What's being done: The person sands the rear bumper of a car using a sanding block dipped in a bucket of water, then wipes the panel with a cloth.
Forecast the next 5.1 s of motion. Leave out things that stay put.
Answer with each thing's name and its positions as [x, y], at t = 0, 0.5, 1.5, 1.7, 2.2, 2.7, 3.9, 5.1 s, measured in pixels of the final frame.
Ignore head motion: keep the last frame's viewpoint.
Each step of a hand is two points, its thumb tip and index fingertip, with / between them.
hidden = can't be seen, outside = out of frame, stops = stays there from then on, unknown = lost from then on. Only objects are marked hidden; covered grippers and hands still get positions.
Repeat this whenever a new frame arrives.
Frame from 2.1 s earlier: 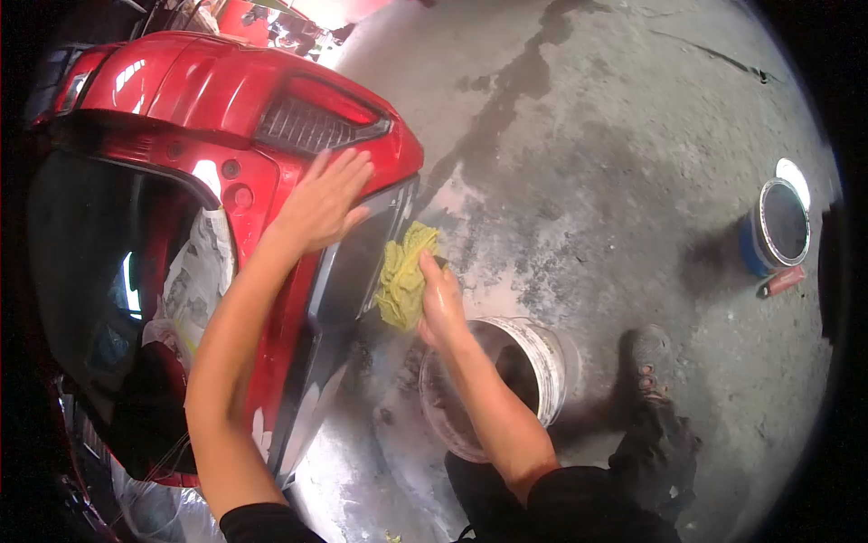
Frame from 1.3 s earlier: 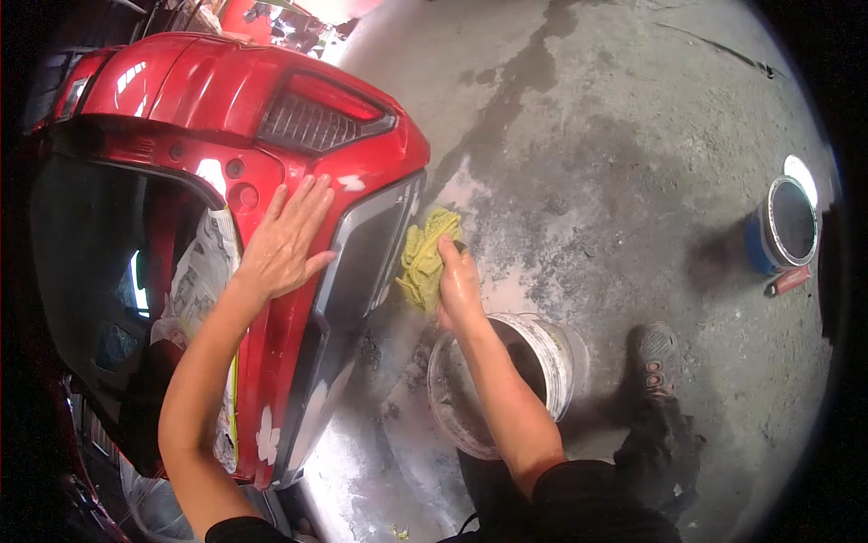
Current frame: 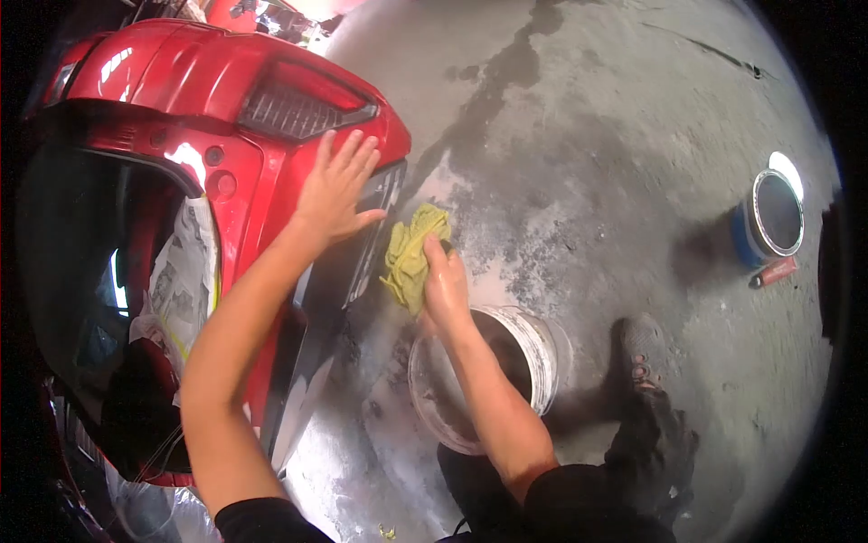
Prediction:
yellow cloth: [412, 255] [403, 259] [259, 275] [259, 269] [262, 267] [262, 267] [263, 266] [262, 273]
sanding block with sandpaper: [445, 247] [437, 249] hidden hidden hidden hidden [372, 154] [297, 237]
left hand: [383, 212]/[377, 150] [331, 250]/[328, 178] [252, 280]/[250, 261] stops
right hand: [434, 234]/[417, 230] [422, 235]/[410, 233] [297, 241]/[305, 199] [299, 245]/[312, 201] [284, 241]/[302, 199] [356, 183]/[373, 156] [333, 172]/[338, 143] [292, 272]/[285, 233]

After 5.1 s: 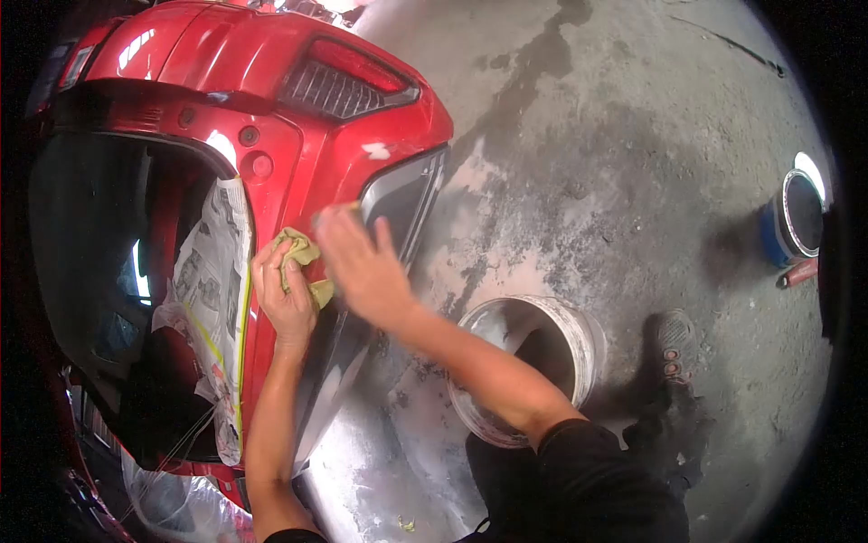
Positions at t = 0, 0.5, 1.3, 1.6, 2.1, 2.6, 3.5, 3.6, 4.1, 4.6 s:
yellow cloth: [301, 258] [303, 252] [303, 251] [303, 251] [301, 250] [292, 255] [285, 260] [285, 257] [269, 392] [267, 392]
sanding block with sandpaper: [340, 220] hidden hidden [421, 139] [369, 151] [333, 216] [384, 175] [345, 237] [356, 209] [329, 312]
left hand: [288, 260]/[287, 243] [289, 258]/[289, 241] [291, 257]/[290, 238] [292, 258]/[291, 238] [290, 256]/[291, 238] [286, 259]/[282, 239] [270, 259]/[267, 243] [272, 256]/[269, 239] [265, 397]/[257, 384] [265, 400]/[251, 386]
right hand: [334, 257]/[327, 216] [376, 190]/[391, 155] [400, 175]/[411, 142] [406, 147]/[414, 118] [349, 171]/[353, 137] [321, 266]/[313, 226] [363, 226]/[362, 182] [343, 286]/[327, 247] [356, 251]/[330, 216] [333, 341]/[314, 320]

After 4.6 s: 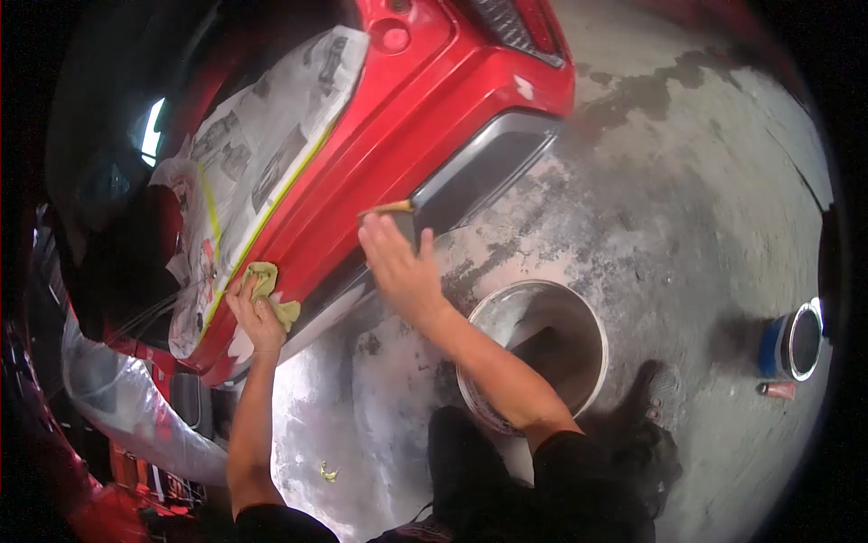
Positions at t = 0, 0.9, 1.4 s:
sanding block with sandpaper: [392, 221] [401, 206] [406, 197]
right hand: [381, 255]/[373, 223] [526, 127]/[543, 102] [398, 246]/[374, 213]

